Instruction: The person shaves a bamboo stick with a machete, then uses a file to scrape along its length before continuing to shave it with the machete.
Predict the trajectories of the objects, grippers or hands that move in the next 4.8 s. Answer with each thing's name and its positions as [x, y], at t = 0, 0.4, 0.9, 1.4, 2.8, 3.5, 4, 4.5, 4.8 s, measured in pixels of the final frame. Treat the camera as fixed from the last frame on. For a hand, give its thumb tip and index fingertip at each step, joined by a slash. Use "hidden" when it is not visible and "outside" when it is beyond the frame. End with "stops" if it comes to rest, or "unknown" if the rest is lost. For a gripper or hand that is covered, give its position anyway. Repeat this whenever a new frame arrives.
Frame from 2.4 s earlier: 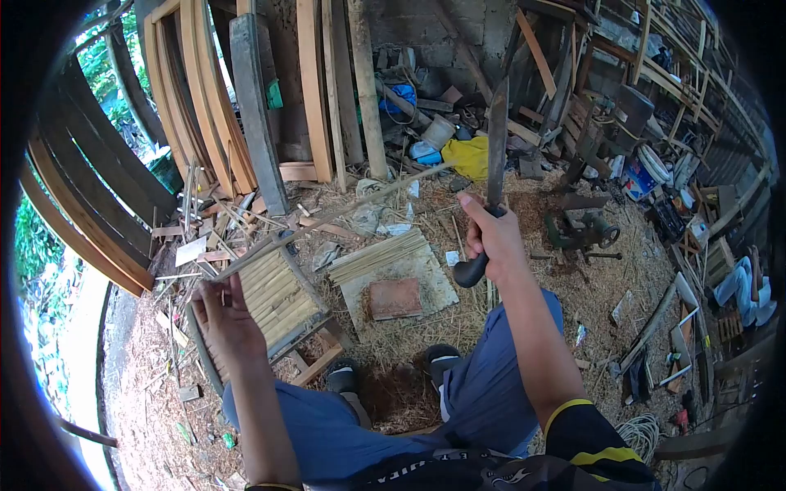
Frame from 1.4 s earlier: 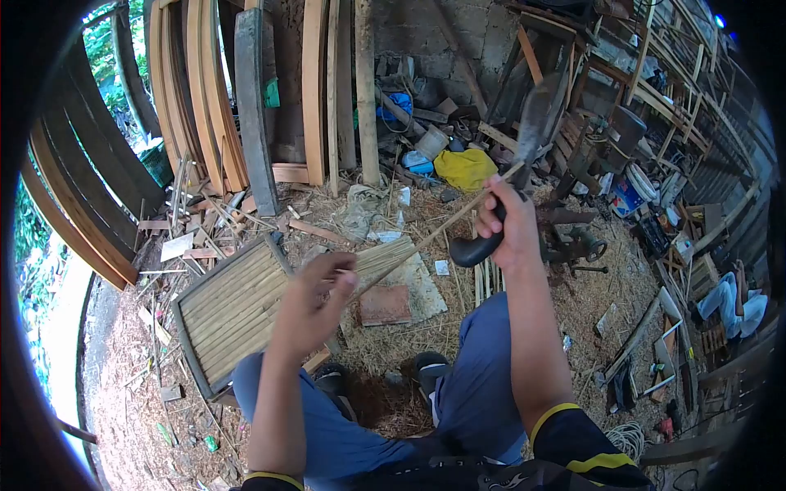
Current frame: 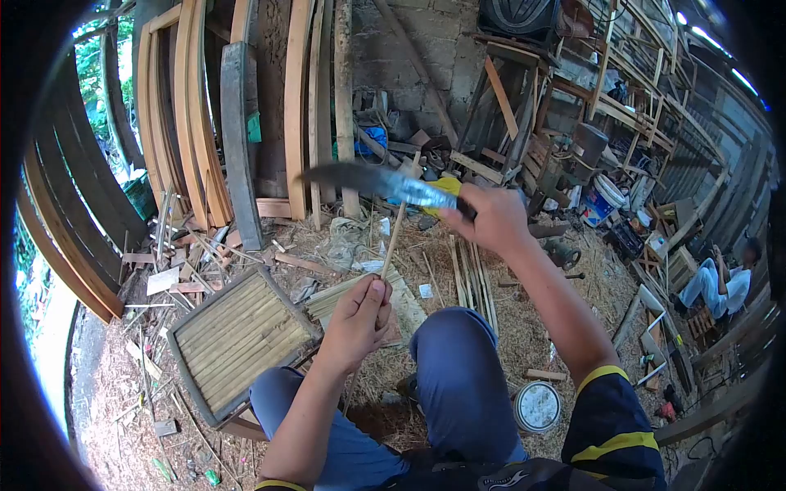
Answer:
machete with black handle: [405, 189] [413, 188] [438, 151] [404, 208] [426, 163] [385, 252] [387, 225] [409, 185] [391, 223]
right hand: [441, 211]/[468, 205] [446, 214]/[471, 208] [461, 184]/[483, 192] [432, 233]/[460, 226] [448, 201]/[472, 208] [417, 253]/[444, 241] [414, 251]/[441, 244] [432, 215]/[458, 225] [422, 244]/[448, 246]

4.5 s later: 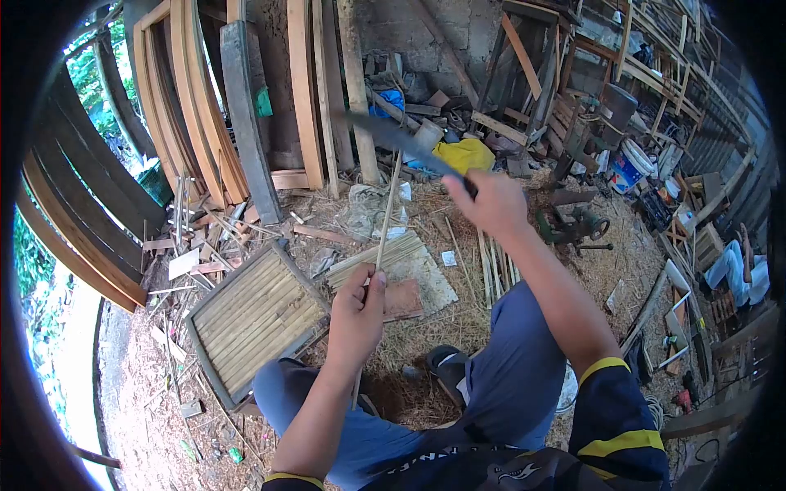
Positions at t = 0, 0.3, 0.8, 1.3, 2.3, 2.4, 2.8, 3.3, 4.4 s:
machete with black handle: [418, 151] [398, 195] [396, 224] [402, 216] [402, 218] [408, 189] [400, 228] [434, 138] [392, 240]
right hand: [445, 184]/[475, 194] [433, 218]/[464, 218] [430, 238]/[460, 225] [430, 235]/[460, 226] [428, 236]/[458, 230] [431, 212]/[462, 214] [427, 232]/[457, 225] [460, 172]/[479, 194] [422, 249]/[452, 234]

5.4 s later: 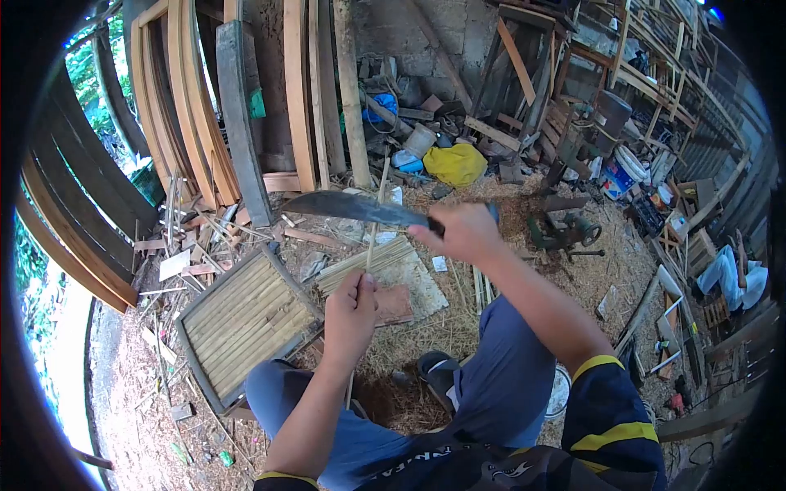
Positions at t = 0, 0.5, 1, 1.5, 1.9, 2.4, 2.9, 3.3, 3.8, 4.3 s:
machete with black handle: [386, 214] [405, 184] [444, 143] [379, 234] [381, 225] [393, 195] [435, 155] [452, 156] [460, 158] [464, 158]
thin bamboo stick: [367, 273] [372, 277] [382, 277] [374, 270] [367, 269] [365, 272] [381, 279] [402, 276] [413, 273] [415, 263]
left hand: [372, 277]/[372, 288] [372, 284]/[373, 295] [375, 279]/[388, 294] [374, 269]/[383, 285] [369, 269]/[376, 287] [367, 278]/[370, 295] [385, 285]/[385, 295] [403, 285]/[405, 293] [409, 277]/[418, 291] [413, 283]/[408, 286]
right hand: [412, 235]/[441, 226] [427, 209]/[454, 212] [459, 180]/[462, 209] [410, 251]/[441, 238] [410, 244]/[438, 231] [419, 220]/[447, 218] [442, 186]/[440, 217] [432, 196]/[435, 208] [436, 203]/[437, 207] [440, 203]/[432, 206]

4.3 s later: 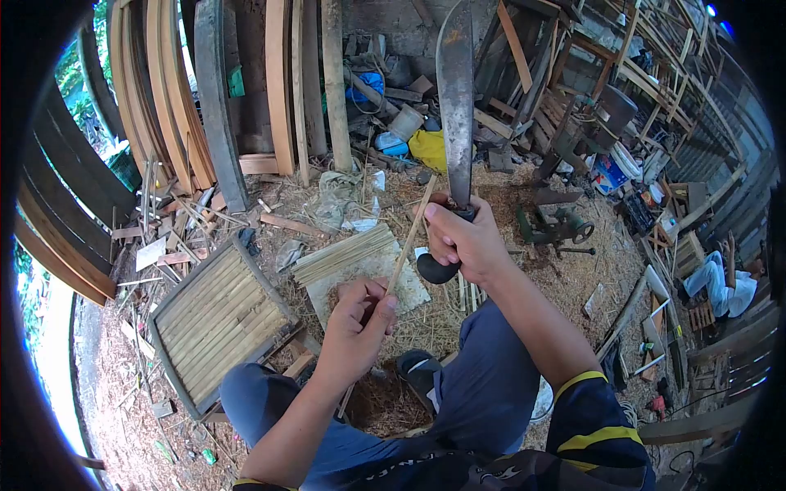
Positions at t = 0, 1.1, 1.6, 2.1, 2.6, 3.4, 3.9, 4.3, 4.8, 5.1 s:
machete with black handle: [459, 153] [352, 251] [365, 194] [360, 212] [371, 213] [352, 253] [369, 211] [368, 227] [354, 248] [364, 234]
thin bamboo stick: [394, 280] [350, 289] [337, 292] [358, 297] [355, 294] [357, 294] [347, 297] [351, 297] [352, 291] [351, 290]
left hand: [392, 302]/[386, 305] [349, 288]/[363, 308] [341, 295]/[350, 315] [355, 292]/[371, 310] [354, 288]/[365, 304] [353, 286]/[367, 302] [348, 291]/[358, 311] [348, 296]/[354, 312] [349, 285]/[361, 302] [350, 287]/[361, 305]
right hand: [427, 208]/[417, 210] [387, 274]/[419, 243] [391, 234]/[422, 221] [399, 243]/[430, 235] [404, 238]/[437, 230] [380, 272]/[415, 256] [395, 243]/[433, 241] [396, 240]/[433, 237] [384, 265]/[417, 249] [392, 255]/[429, 243]

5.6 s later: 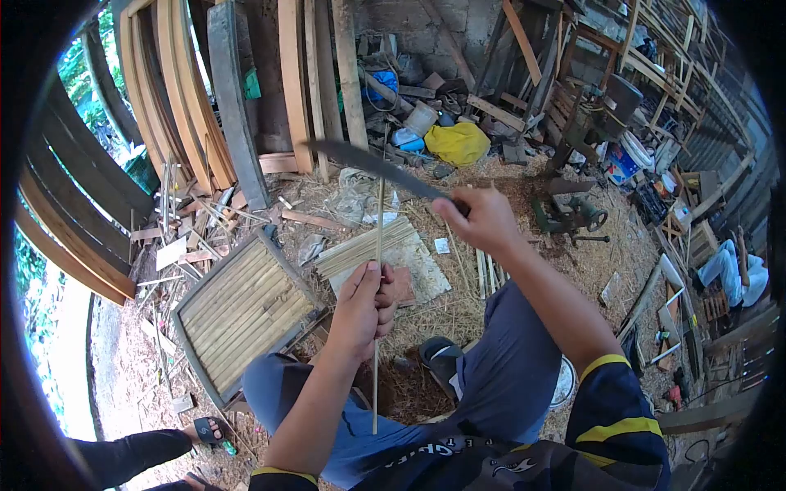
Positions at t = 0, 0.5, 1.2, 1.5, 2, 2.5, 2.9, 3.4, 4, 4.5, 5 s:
machete with black handle: [399, 178] [388, 236] [459, 125] [468, 134] [436, 128] [380, 158] [364, 210] [340, 218] [337, 223] [293, 248] [236, 300]
thin bamboo stick: [378, 273] [383, 273] [402, 259] [425, 249] [427, 233] [349, 250] [256, 287] [230, 295] [230, 298] [232, 304] [251, 325]
left hand: [375, 262]/[386, 280] [381, 264]/[389, 287] [396, 258]/[405, 283] [418, 258]/[429, 279] [409, 197]/[411, 174] [316, 209]/[315, 198] [219, 260]/[216, 241] [191, 273]/[185, 254] [192, 272]/[187, 256] [198, 276]/[192, 258] [210, 321]/[206, 315]
right hand: [432, 207]/[456, 215] [419, 240]/[451, 228] [440, 177]/[443, 191] [438, 191]/[442, 197] [419, 211]/[425, 213] [377, 233]/[386, 236] [361, 261]/[372, 269] [342, 269]/[354, 277] [343, 275]/[352, 283] [319, 295]/[317, 313] [285, 343]/[287, 361]

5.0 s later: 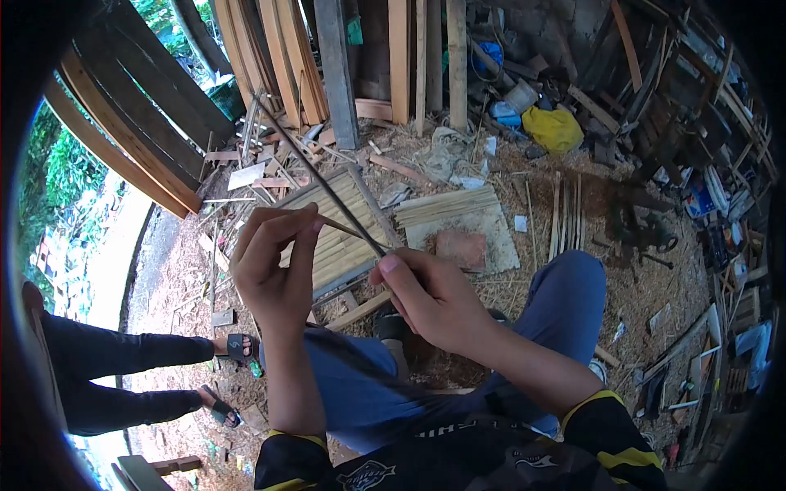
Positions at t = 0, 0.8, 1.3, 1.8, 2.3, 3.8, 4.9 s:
machete with black handle: [344, 209] [330, 245] [313, 260] [349, 248] [339, 257] [358, 248] [308, 281]
thin bamboo stick: [356, 234] [358, 263] [371, 270] [372, 267] [370, 269] [376, 276] [379, 274]
left hand: [311, 223]/[310, 215] [327, 278]/[323, 272] [349, 283]/[341, 281] [353, 282]/[345, 279] [352, 286]/[343, 285] [360, 301]/[351, 303] [360, 317]/[353, 319]
right hand: [387, 260]/[376, 281] [375, 293]/[381, 310] [388, 307]/[393, 320] [395, 295]/[401, 311] [394, 294]/[399, 312] [395, 282]/[409, 297] [391, 313]/[402, 327]

